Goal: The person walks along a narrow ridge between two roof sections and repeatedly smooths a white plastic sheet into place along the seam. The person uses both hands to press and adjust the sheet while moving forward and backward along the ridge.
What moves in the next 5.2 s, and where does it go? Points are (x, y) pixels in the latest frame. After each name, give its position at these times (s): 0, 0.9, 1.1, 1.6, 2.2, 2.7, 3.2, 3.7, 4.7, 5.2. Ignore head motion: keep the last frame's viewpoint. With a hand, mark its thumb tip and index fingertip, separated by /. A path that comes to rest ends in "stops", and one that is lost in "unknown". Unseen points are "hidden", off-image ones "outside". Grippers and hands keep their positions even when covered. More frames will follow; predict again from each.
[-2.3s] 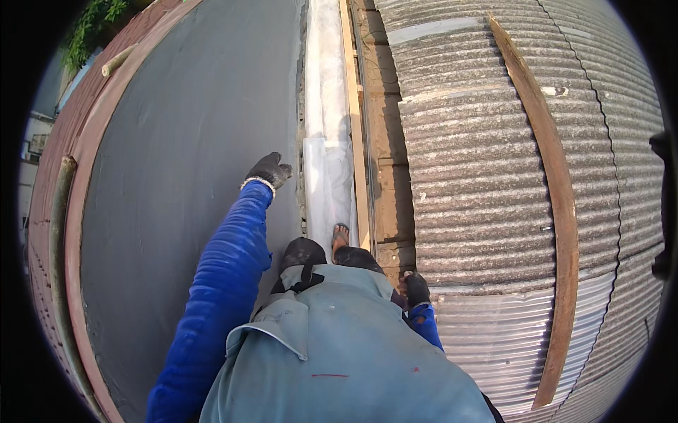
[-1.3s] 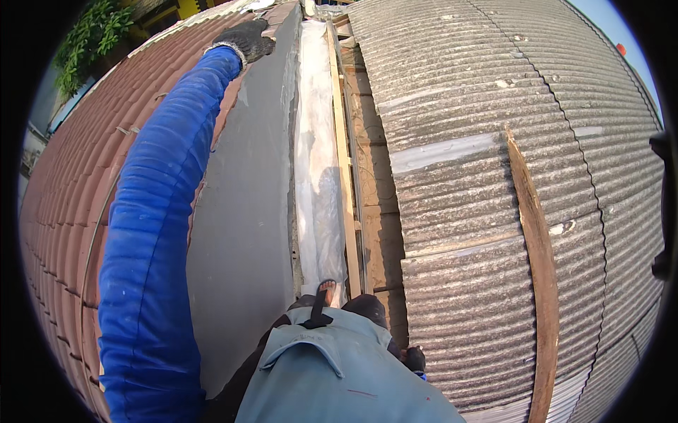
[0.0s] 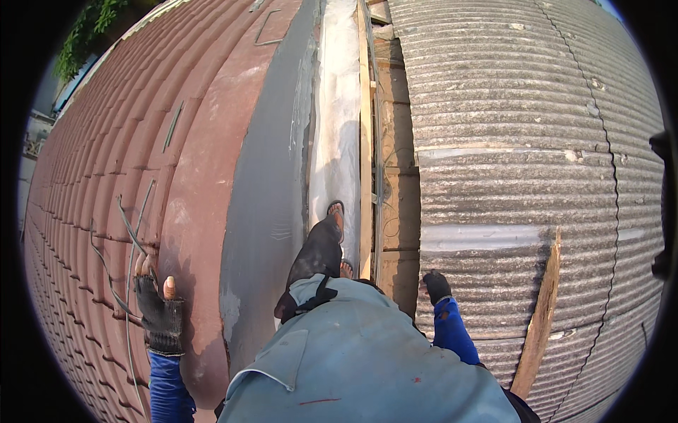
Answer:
left hand: (170, 279)/(147, 257) (231, 130)/(215, 121) (227, 118)/(210, 111) (275, 16)/(263, 7) (267, 30)/(247, 33) (266, 32)/(249, 40) (264, 30)/(248, 42) (269, 13)/(256, 20) outside outside
right hand: (424, 275)/(423, 276) (412, 168)/(416, 171) (405, 139)/(407, 143) (410, 90)/(410, 95) (431, 105)/(428, 113) (418, 29)/(420, 36) (412, 34)/(412, 39) (401, 15)/(403, 19) (374, 3)/(374, 7) (348, 4)/(347, 7)

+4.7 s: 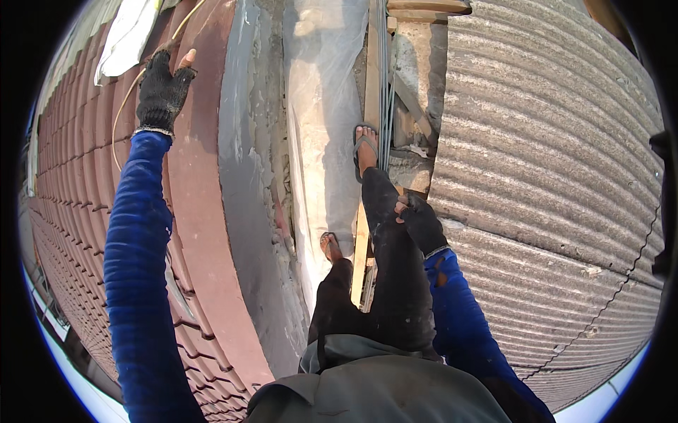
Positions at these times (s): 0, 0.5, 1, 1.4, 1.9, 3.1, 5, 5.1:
white plastic sheet: (323, 132) (323, 132) (323, 132) (323, 132) (324, 118) (323, 105) (322, 80) (322, 85)
left hand: (192, 62)/(168, 47) (222, 52)/(209, 43) (215, 55)/(198, 32) (260, 59)/(243, 41) (299, 109)/(283, 114) (296, 92)/(283, 95) (297, 53)/(288, 50) (298, 51)/(289, 50)
right hand: (399, 207)/(397, 202) (338, 138)/(336, 139) (322, 169)/(325, 160) (318, 185)/(321, 175) (338, 173)/(342, 163) (343, 91)/(346, 90) (350, 37)/(351, 25) (338, 42)/(342, 30)

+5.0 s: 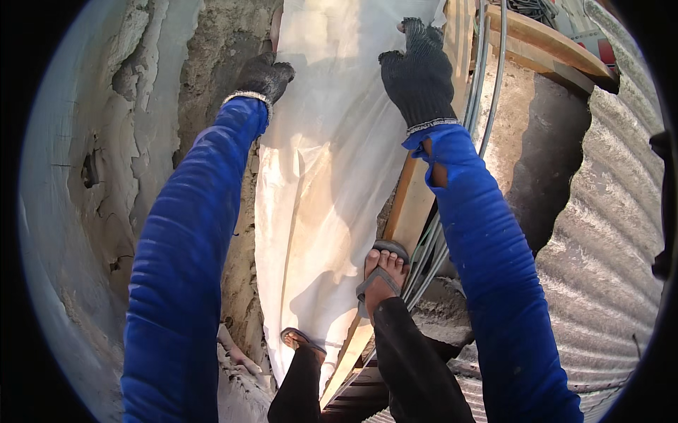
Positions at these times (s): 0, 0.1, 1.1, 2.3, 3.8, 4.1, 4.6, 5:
white plastic sheet: (326, 143) (326, 144) (327, 201) (323, 268) (309, 277) (323, 265) (317, 270) (316, 267)
left hand: (288, 72)/(275, 64) (289, 69)/(276, 63) (303, 148)/(281, 127) (305, 189)/(282, 163) (305, 190)/(287, 170) (300, 191)/(283, 169) (293, 190)/(288, 175) (277, 178)/(260, 163)
right hand: (399, 58)/(408, 34) (375, 65)/(388, 40) (362, 170)/(383, 146) (369, 212)/(384, 195) (328, 254)/(338, 250) (360, 266)/(366, 259) (299, 247)/(302, 239) (314, 224)/(328, 210)

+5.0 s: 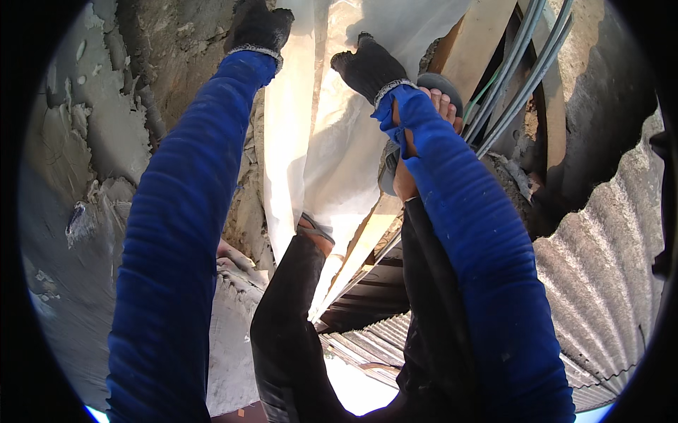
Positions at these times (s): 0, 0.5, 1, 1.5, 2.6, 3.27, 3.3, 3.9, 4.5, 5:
white plastic sheet: (328, 122) (335, 106) (349, 29) outside outside hidden hidden hidden outside outside
left hand: (281, 9)/outside outside outside outside unknown
right hand: (329, 63)/(349, 50) (333, 49)/(350, 40) (334, 59)/(348, 42) (351, 54)/(359, 34) outside unknown

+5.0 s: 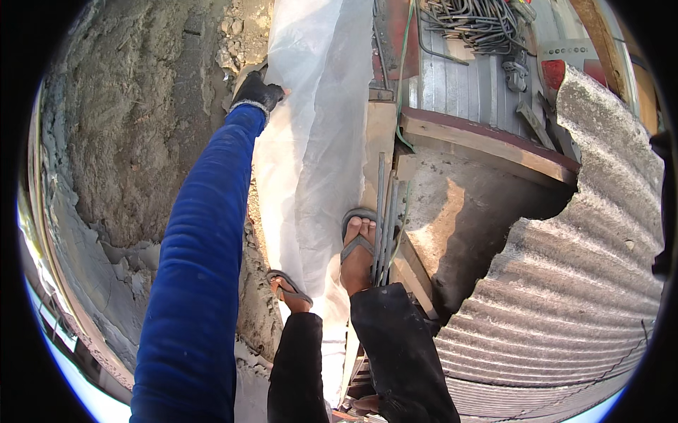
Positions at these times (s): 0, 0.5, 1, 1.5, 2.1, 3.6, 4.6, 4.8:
left hand: (280, 90)/(262, 74) (256, 39)/(235, 35) (296, 176)/(285, 142) (290, 420)/(279, 390) (224, 418)/(181, 397) (233, 412)/(187, 395) (220, 392)/(185, 373) (224, 390)/(192, 373)
right hand: outside/(368, 403) (368, 420)/(367, 397) (332, 415)/(336, 398) (328, 381)/(340, 365) outside/(398, 418) outside outside/(414, 411) outside

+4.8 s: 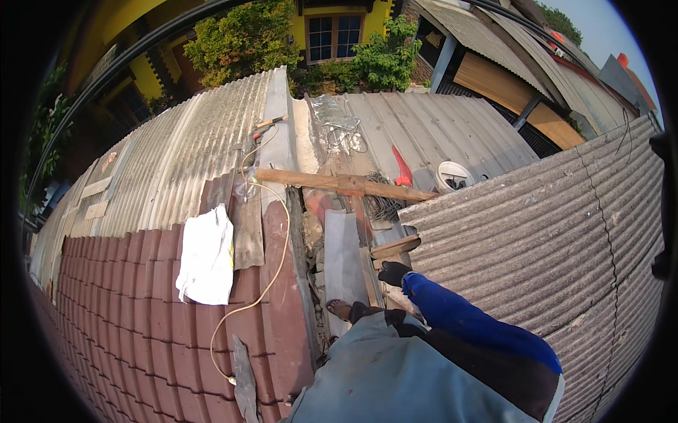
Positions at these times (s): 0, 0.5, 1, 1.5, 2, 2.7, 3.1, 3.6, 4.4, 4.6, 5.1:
left hand: (307, 383)/(280, 382) (319, 388)/(293, 393) (339, 393)/(327, 391) (361, 379)/(362, 381) (368, 369)/(379, 372) (382, 361)/(389, 357) (413, 348)/(418, 338) (410, 330)/(410, 332) (418, 336)/(418, 331) (416, 334)/(416, 328) (410, 322)/(410, 319)
right hand: (379, 276)/(384, 268) (385, 268)/(387, 263) (360, 299)/(360, 290) (298, 302)/(299, 295) (276, 315)/(275, 311) (302, 415)/(285, 421) outside outside outside stops

